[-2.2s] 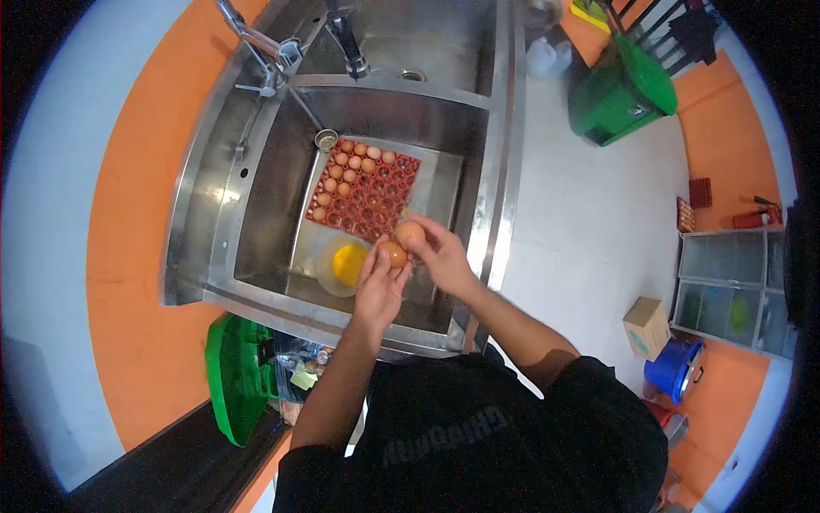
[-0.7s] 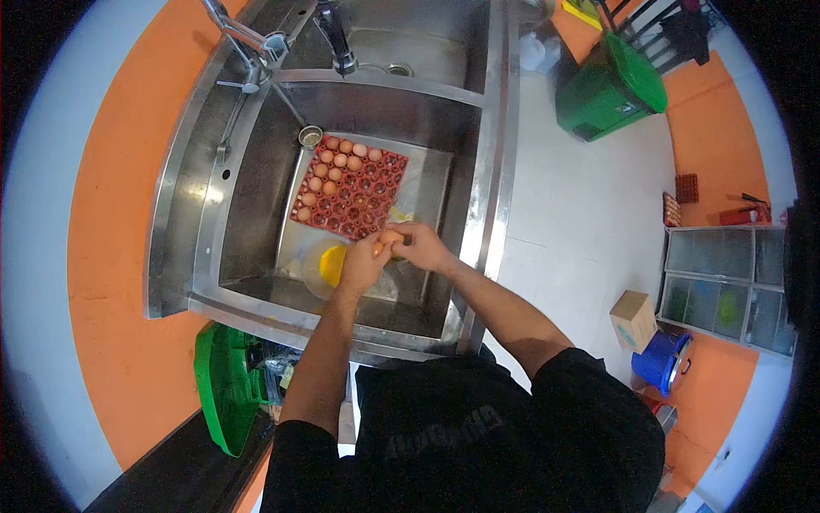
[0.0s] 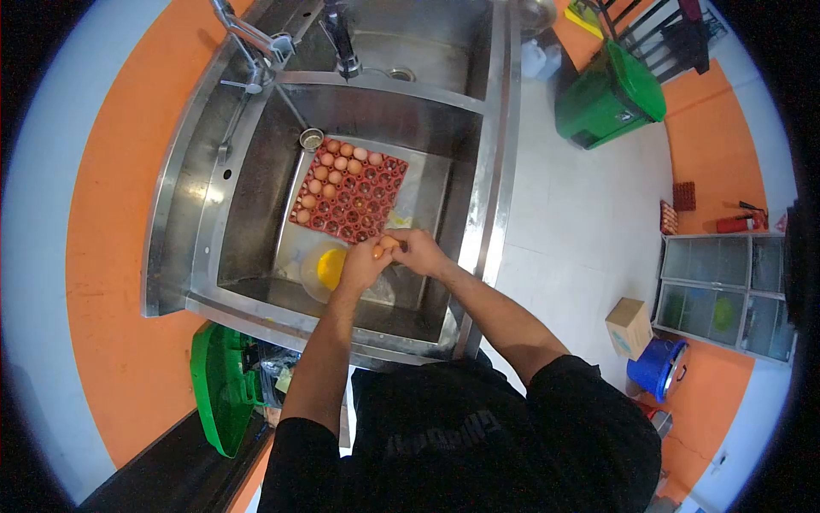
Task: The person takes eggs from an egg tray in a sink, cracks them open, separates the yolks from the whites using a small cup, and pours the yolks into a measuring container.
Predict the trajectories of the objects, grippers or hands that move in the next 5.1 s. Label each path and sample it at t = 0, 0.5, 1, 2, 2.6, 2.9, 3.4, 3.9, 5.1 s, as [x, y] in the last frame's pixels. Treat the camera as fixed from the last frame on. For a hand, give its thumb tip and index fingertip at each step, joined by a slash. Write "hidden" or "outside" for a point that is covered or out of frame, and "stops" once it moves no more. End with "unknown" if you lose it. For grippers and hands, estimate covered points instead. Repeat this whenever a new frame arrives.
small gray cup: [395, 256] [395, 256] [395, 256] [395, 256] [400, 251] [401, 252] [360, 230] [318, 261] [407, 235]
darker brown egg: [378, 251] [375, 253] [380, 247] hidden hidden hidden hidden hidden [273, 383]
left hand: [392, 253]/[385, 239] [384, 257]/[380, 235] [391, 248]/[385, 219] [327, 432]/[329, 432] [317, 447]/[320, 444] [325, 450]/[326, 447] [321, 435]/[323, 431] [320, 443]/[322, 441] [273, 387]/[259, 368]
right hand: [395, 250]/[386, 230] [404, 252]/[386, 234] [398, 244]/[390, 221] [319, 305]/[315, 290] [412, 250]/[417, 244] [413, 251]/[420, 245] [374, 233]/[379, 221] [333, 272]/[331, 247] [411, 240]/[411, 242]

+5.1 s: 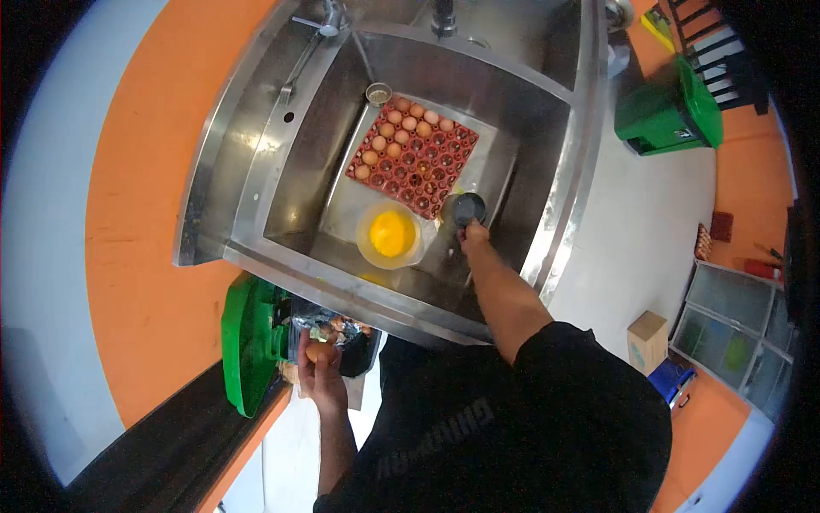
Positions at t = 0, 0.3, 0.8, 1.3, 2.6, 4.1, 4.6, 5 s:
darker brown egg: [320, 351] [320, 344] [326, 336] [324, 340] [474, 213] [482, 207] [476, 203] [472, 198]
light brown egg: [363, 172] [363, 172] [363, 172] hidden [504, 218] [495, 202] stops
left hand: [321, 356]/[305, 333] [322, 348]/[303, 324] [332, 342]/[315, 322] [330, 346]/[314, 330] [470, 215]/[474, 200] [503, 209]/[491, 196] [495, 207]/[484, 196] [488, 202]/[480, 190]
right hand: [472, 214]/[471, 217] [472, 221]/[471, 224] [393, 165]/[392, 150] [359, 173]/[351, 170] [511, 229]/[519, 198] [501, 212]/[496, 190] stops

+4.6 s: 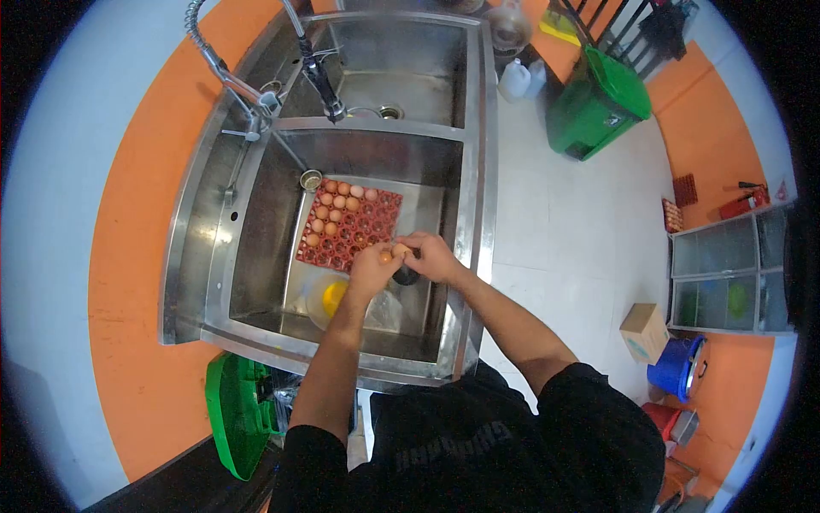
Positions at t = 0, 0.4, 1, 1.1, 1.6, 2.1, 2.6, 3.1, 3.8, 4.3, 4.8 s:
darker brown egg: [386, 256] [385, 253] [386, 255] [385, 254] [389, 272] [387, 283] [391, 232] [399, 232] [379, 208] [386, 223] [409, 235]
light brown egg: [400, 250] [400, 250] [398, 250] [399, 247] [395, 231] hidden hidden hidden hidden hidden hidden
light brown egg: [313, 240] [313, 240] [313, 240] [313, 240] [313, 240] [313, 240] [313, 240] [324, 235] [351, 223] [371, 236] [380, 244]
left hand: [402, 256]/[394, 249] [398, 253]/[392, 245] [396, 256]/[393, 239] [399, 254]/[395, 235] [403, 264]/[394, 263] [400, 287]/[383, 273] [366, 246]/[347, 230] [317, 243]/[310, 232] [344, 225]/[347, 218] [366, 240]/[365, 231] [368, 238]/[381, 230]
right hand: [405, 258]/[397, 240] [407, 254]/[398, 240] [410, 256]/[394, 238] [408, 257]/[394, 235] [398, 234]/[397, 226] [372, 265]/[370, 245] [389, 223]/[385, 219] [392, 236]/[394, 225] [375, 219]/[379, 196] [383, 233]/[385, 204] [406, 235]/[400, 218]

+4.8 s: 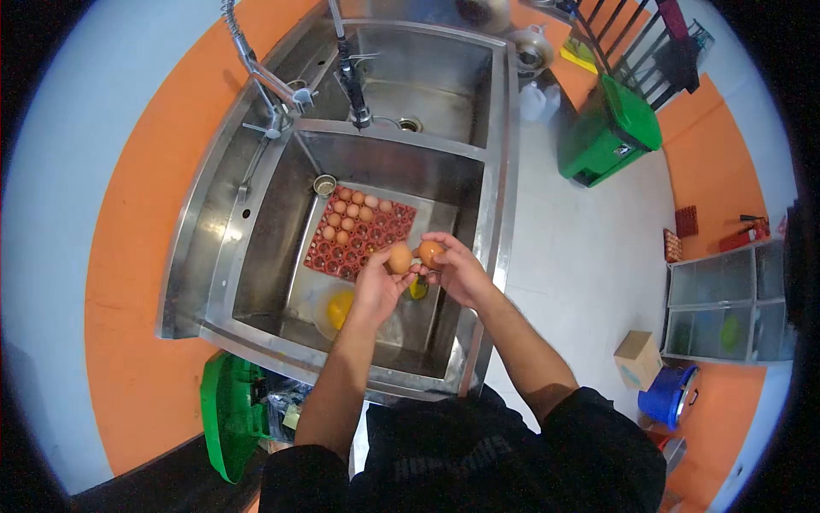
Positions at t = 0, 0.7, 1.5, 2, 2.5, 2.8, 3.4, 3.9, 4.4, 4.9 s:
small gray cup: [416, 286] [416, 286] [416, 286] [416, 286] [416, 286] [416, 286] [416, 286] [416, 286] [419, 284] [378, 275]
darker brown egg: [432, 253] [434, 265] hidden hidden hidden hidden [404, 279] hidden hidden hidden
light brown egg: [400, 258] [414, 265] [417, 261] [416, 260] [418, 261] [421, 253] [368, 282] hidden hidden hidden
left hand: [387, 251]/[400, 244] [416, 271]/[417, 255] [421, 270]/[417, 249] [411, 271]/[413, 246] [410, 269]/[419, 246] [414, 265]/[418, 238] [367, 294]/[362, 268] [281, 435]/[282, 432] [327, 466]/[315, 463] [333, 451]/[322, 447]
right hand: [430, 252]/[424, 234] [422, 274]/[416, 252] [426, 268]/[416, 249] [435, 264]/[420, 247] [443, 267]/[425, 251] [435, 264]/[428, 244] [383, 286]/[372, 260] [426, 269]/[428, 268] [437, 290]/[443, 287] [403, 268]/[412, 265]

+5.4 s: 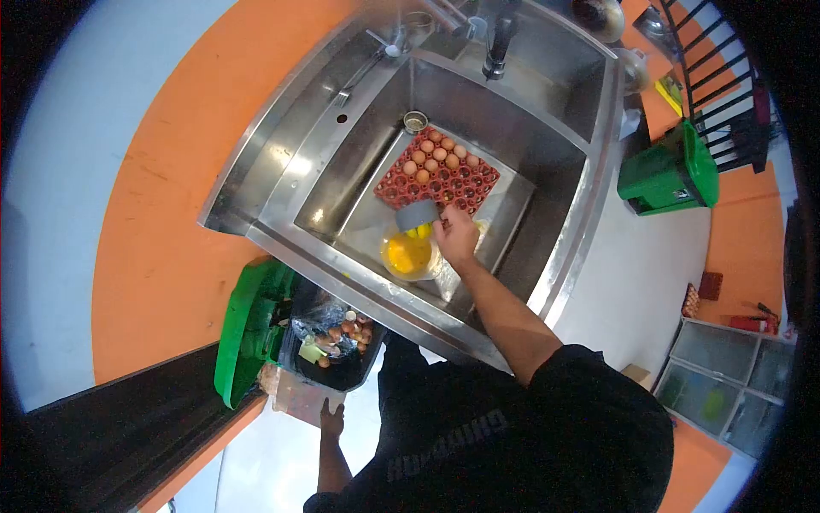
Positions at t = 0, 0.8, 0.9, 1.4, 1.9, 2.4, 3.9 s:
small gray cup: [418, 215] [401, 228] [403, 230] [491, 229] [466, 259] stops
light brown egg: [452, 162] [452, 162] [452, 162] [452, 162] [452, 162] [452, 160] [502, 231]
left hand: [342, 405]/[328, 399] [339, 404]/[323, 396] [339, 405]/[322, 395] [321, 343]/[306, 328] [382, 257]/[377, 237] [381, 260]/[377, 242] [514, 244]/[504, 216]
right hand: [438, 223]/[445, 220] [425, 227]/[431, 225] [426, 230]/[433, 228] [490, 242]/[493, 242] [477, 266]/[488, 263] [450, 165]/[460, 147] [544, 238]/[556, 215]

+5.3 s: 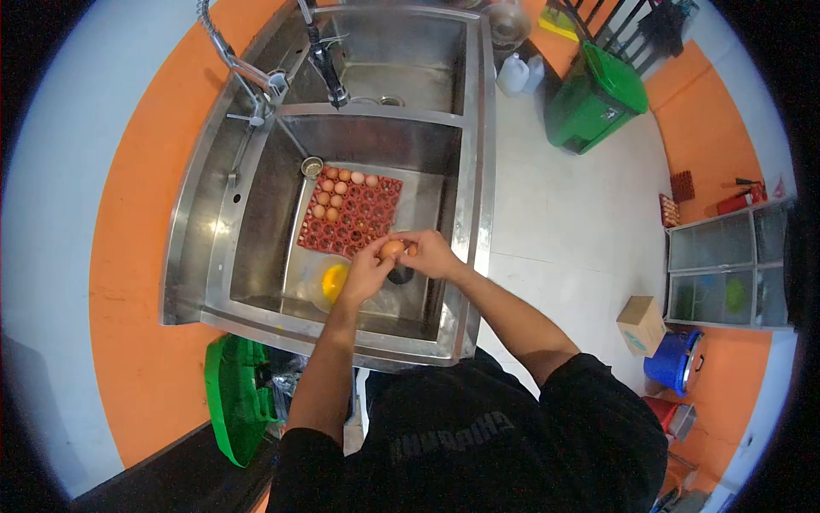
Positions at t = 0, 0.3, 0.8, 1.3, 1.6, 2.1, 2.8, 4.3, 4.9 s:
small gray cup: [400, 272] [400, 272] [400, 272] [400, 272] [400, 272] [400, 272] [400, 272] [313, 262] [312, 271]
left hand: [394, 256]/[391, 237] [392, 259]/[390, 239] [393, 260]/[395, 240] [390, 262]/[394, 239] [390, 262]/[388, 232] [390, 258]/[386, 231] [304, 403]/[284, 396] [335, 441]/[321, 437] [334, 443]/[317, 437]
right hand: [401, 259]/[394, 240] [399, 258]/[391, 237] [402, 259]/[393, 237] [405, 256]/[394, 239] [404, 256]/[393, 238] [393, 254]/[385, 232] [390, 232]/[389, 222] [334, 258]/[334, 249] [333, 264]/[332, 256]

